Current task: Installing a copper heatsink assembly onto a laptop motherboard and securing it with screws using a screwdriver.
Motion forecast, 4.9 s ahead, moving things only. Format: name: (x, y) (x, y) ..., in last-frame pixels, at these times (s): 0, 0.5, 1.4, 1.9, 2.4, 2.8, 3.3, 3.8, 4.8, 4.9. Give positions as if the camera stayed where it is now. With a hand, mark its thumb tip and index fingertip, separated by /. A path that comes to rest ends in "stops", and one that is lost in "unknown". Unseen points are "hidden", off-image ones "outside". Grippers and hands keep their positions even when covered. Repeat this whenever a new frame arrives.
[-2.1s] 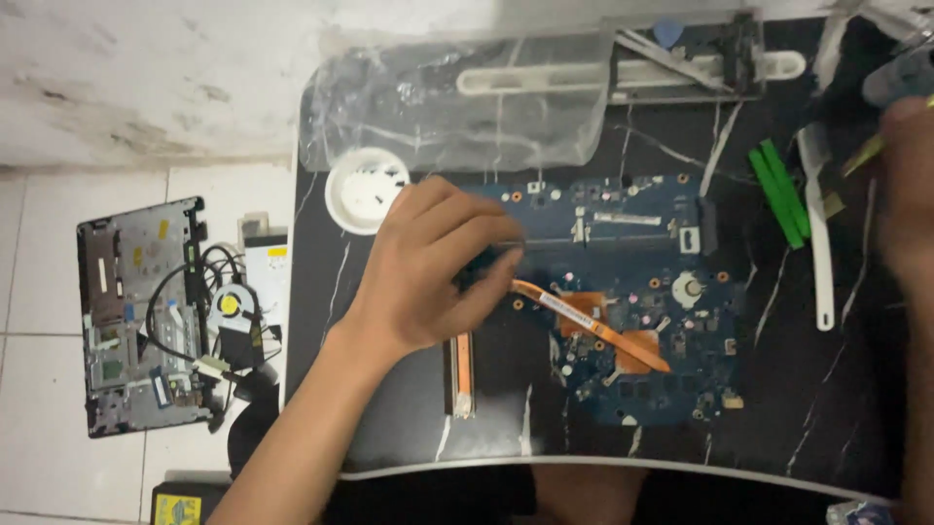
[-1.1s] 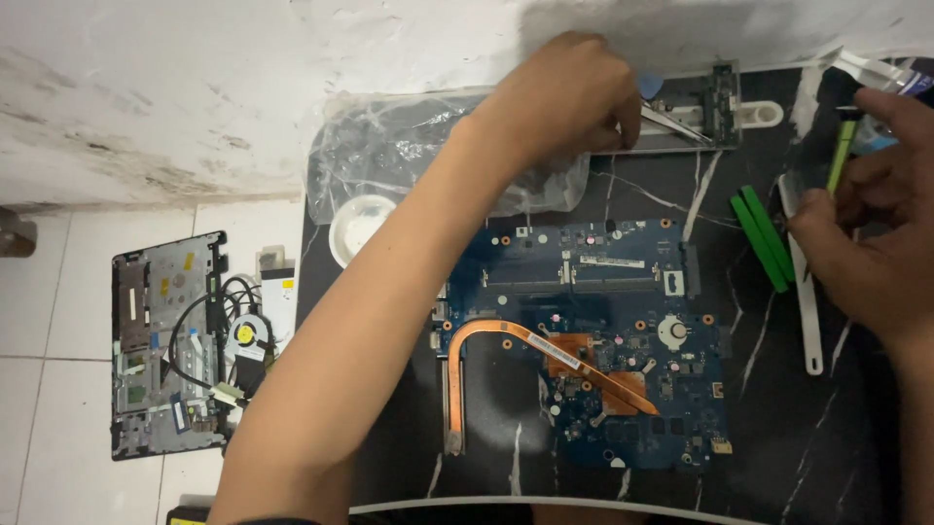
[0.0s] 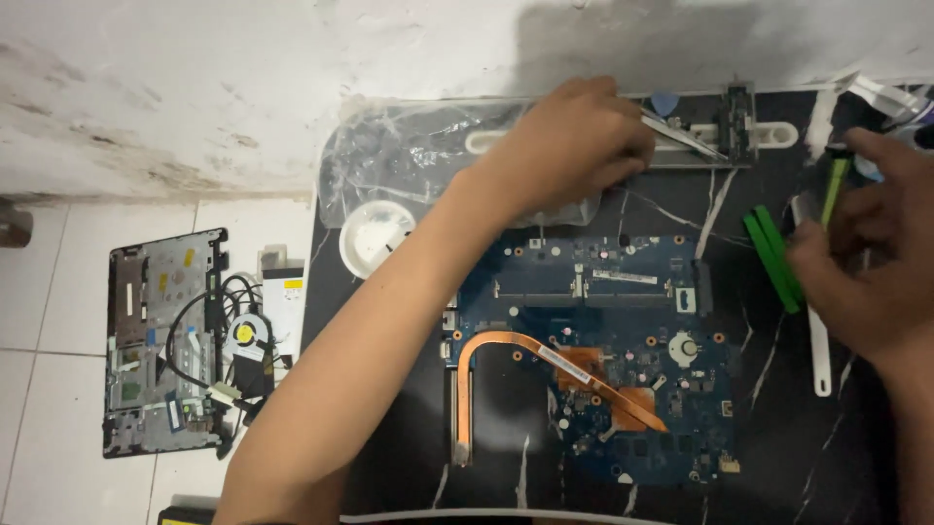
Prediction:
green precision screwdriver: (835, 187) (820, 201) (810, 206) (815, 208) (766, 313) (779, 338) (825, 332) (801, 347) (797, 343) (782, 337)
tiny dark screw: hidden hidden hidden hidden hidden hidden (650, 363) (654, 364) (670, 359) (666, 358)
left hand: (639, 164)/(636, 170) (637, 164)/(629, 171) (636, 171)/(630, 174) (637, 247)/(626, 250) (615, 365)/(606, 368) (626, 361)/(625, 325) (627, 361)/(640, 327) (623, 355)/(634, 326) (642, 361)/(658, 334) (642, 370)/(658, 333)
right hand: (800, 231)/(853, 142) (794, 238)/(842, 148) (782, 249)/(836, 163) (786, 241)/(847, 164) (712, 339)/(719, 311) (728, 363)/(741, 309) (756, 335)/(756, 312) (768, 346)/(763, 318) (707, 354)/(713, 338) (702, 361)/(712, 331)

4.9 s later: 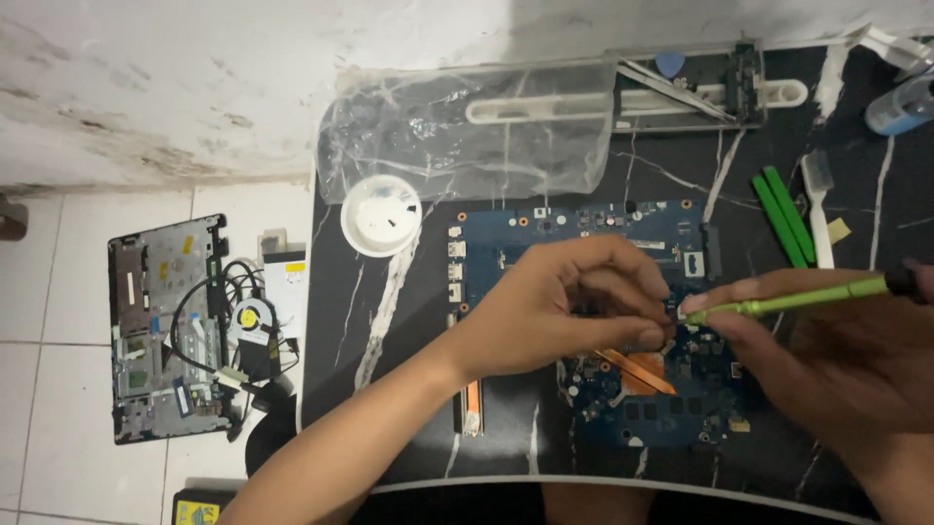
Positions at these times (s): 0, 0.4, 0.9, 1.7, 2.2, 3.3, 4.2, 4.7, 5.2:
green precision screwdriver: (791, 300) (768, 301) (749, 302) (727, 338) (723, 346) (729, 349) (737, 347) stops
left hand: (650, 335)/(666, 298) (657, 346)/(663, 306) (673, 350)/(670, 311) (614, 333)/(671, 312) (617, 343)/(636, 324) (512, 317)/(510, 303) (521, 323)/(510, 308) stops
right hand: (709, 328)/(719, 298) (714, 341)/(715, 296) (739, 365)/(795, 267) (720, 384)/(755, 317) (722, 386)/(748, 328) (739, 370)/(765, 331) (750, 369)/(760, 338) (735, 379)/(778, 345) (737, 387)/(775, 354)

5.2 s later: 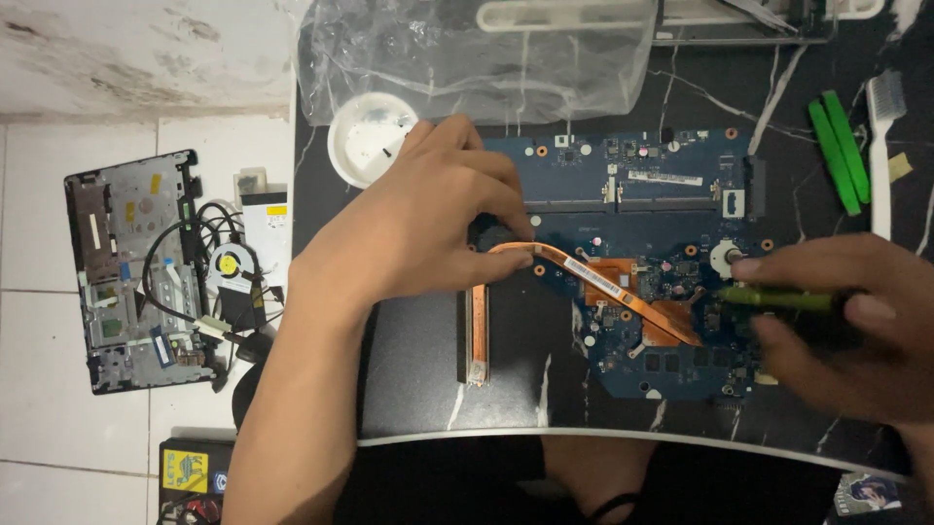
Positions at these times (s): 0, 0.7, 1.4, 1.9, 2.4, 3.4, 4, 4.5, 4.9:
green precision screwdriver: (782, 299) (777, 304) (764, 309) (893, 243) (928, 130) (923, 131) (921, 130) (921, 124) (882, 205)
left hand: (535, 264)/(523, 249) (528, 268)/(521, 249) (529, 268)/(523, 249) (559, 222)/(540, 218) (645, 24)/(687, 38) outside/(657, 25) (693, 35)/(689, 43) (640, 346)/(642, 352) (635, 356)/(633, 366)
right hand: (765, 338)/(845, 298) (754, 334)/(816, 299) (742, 327)/(791, 312) (899, 222)/(880, 229) (884, 150)/(914, 145) (893, 141)/(913, 147) (902, 135)/(909, 127) (879, 141)/(898, 141) (839, 219)/(858, 210)

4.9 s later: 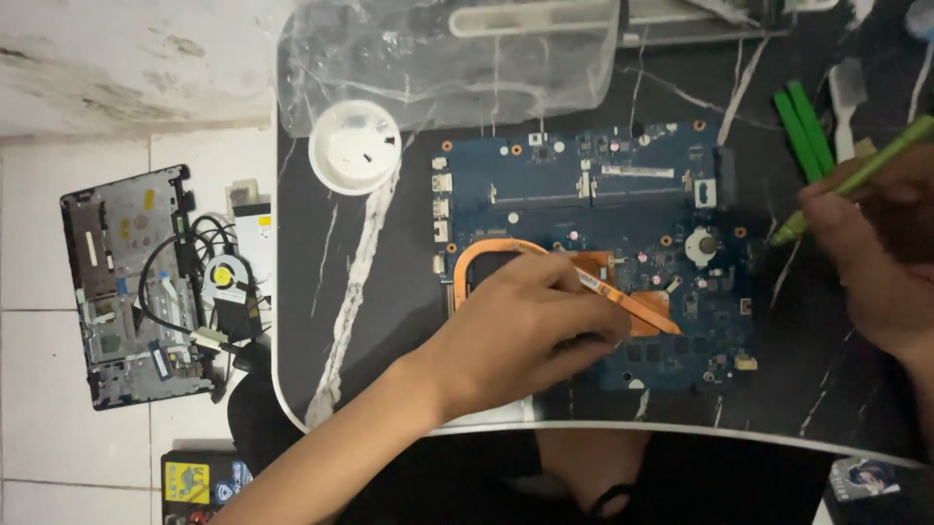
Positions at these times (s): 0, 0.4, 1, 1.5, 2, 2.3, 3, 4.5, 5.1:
green precision screwdriver: (854, 181) (844, 183) (775, 320) (730, 347) (734, 355) (760, 364) (762, 365) (705, 379) (688, 375)
left hand: (613, 337)/(611, 346) (612, 333)/(621, 336) (606, 318)/(621, 321) (608, 324)/(604, 330) (606, 316)/(633, 310) (606, 342)/(612, 322) (605, 347)/(609, 308) (573, 320)/(613, 292) (483, 253)/(482, 227)
right hand: (814, 197)/(831, 187) (824, 181)/(831, 185) (737, 331)/(754, 302) (711, 371)/(685, 330) (710, 370)/(684, 332) (712, 382)/(696, 333) (711, 374)/(692, 327) (707, 396)/(653, 345) (722, 389)/(644, 337)

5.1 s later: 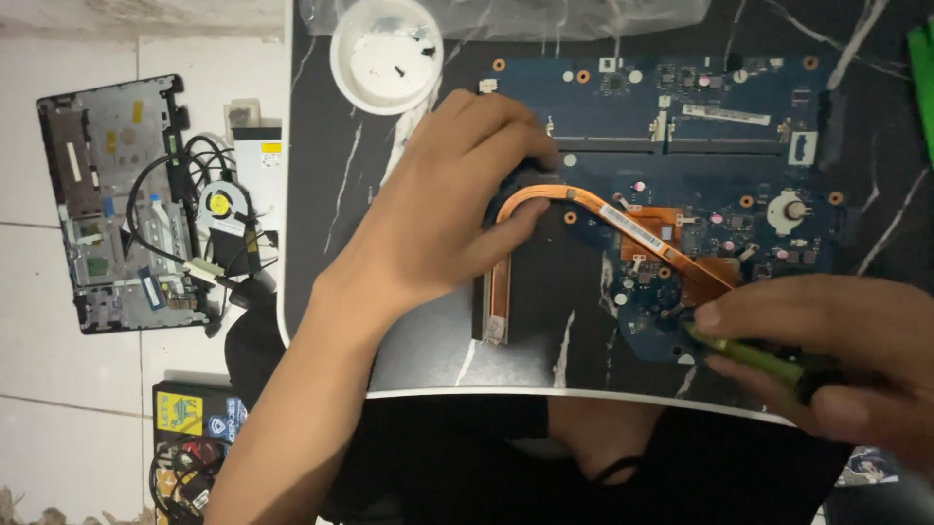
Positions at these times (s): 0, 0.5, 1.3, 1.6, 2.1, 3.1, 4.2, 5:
left hand: (543, 199)/(549, 167) (551, 201)/(551, 181) (550, 207)/(537, 195) (549, 205)/(539, 192) (547, 208)/(537, 194) (572, 160)/(542, 172) (547, 198)/(546, 180) (548, 197)/(544, 181)
right hand: (800, 379)/(706, 312) (783, 358)/(691, 303) (780, 382)/(699, 316) (785, 383)/(701, 316) (747, 393)/(701, 329) (796, 388)/(711, 328) (753, 390)/(703, 322) (754, 386)/(713, 319)

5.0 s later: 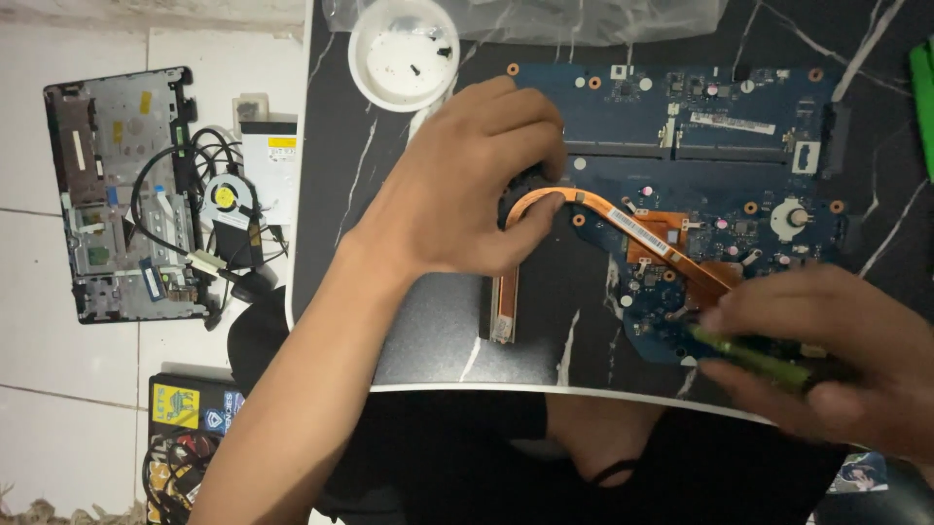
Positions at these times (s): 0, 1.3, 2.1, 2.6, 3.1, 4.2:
green precision screwdriver: (759, 360) (743, 373) (893, 261) (892, 263) (864, 283) (870, 276)
right hand: (751, 388)/(713, 322) (765, 396)/(695, 335) (850, 269)/(834, 234) (841, 290)/outside (804, 299)/(827, 246) (813, 292)/(853, 247)

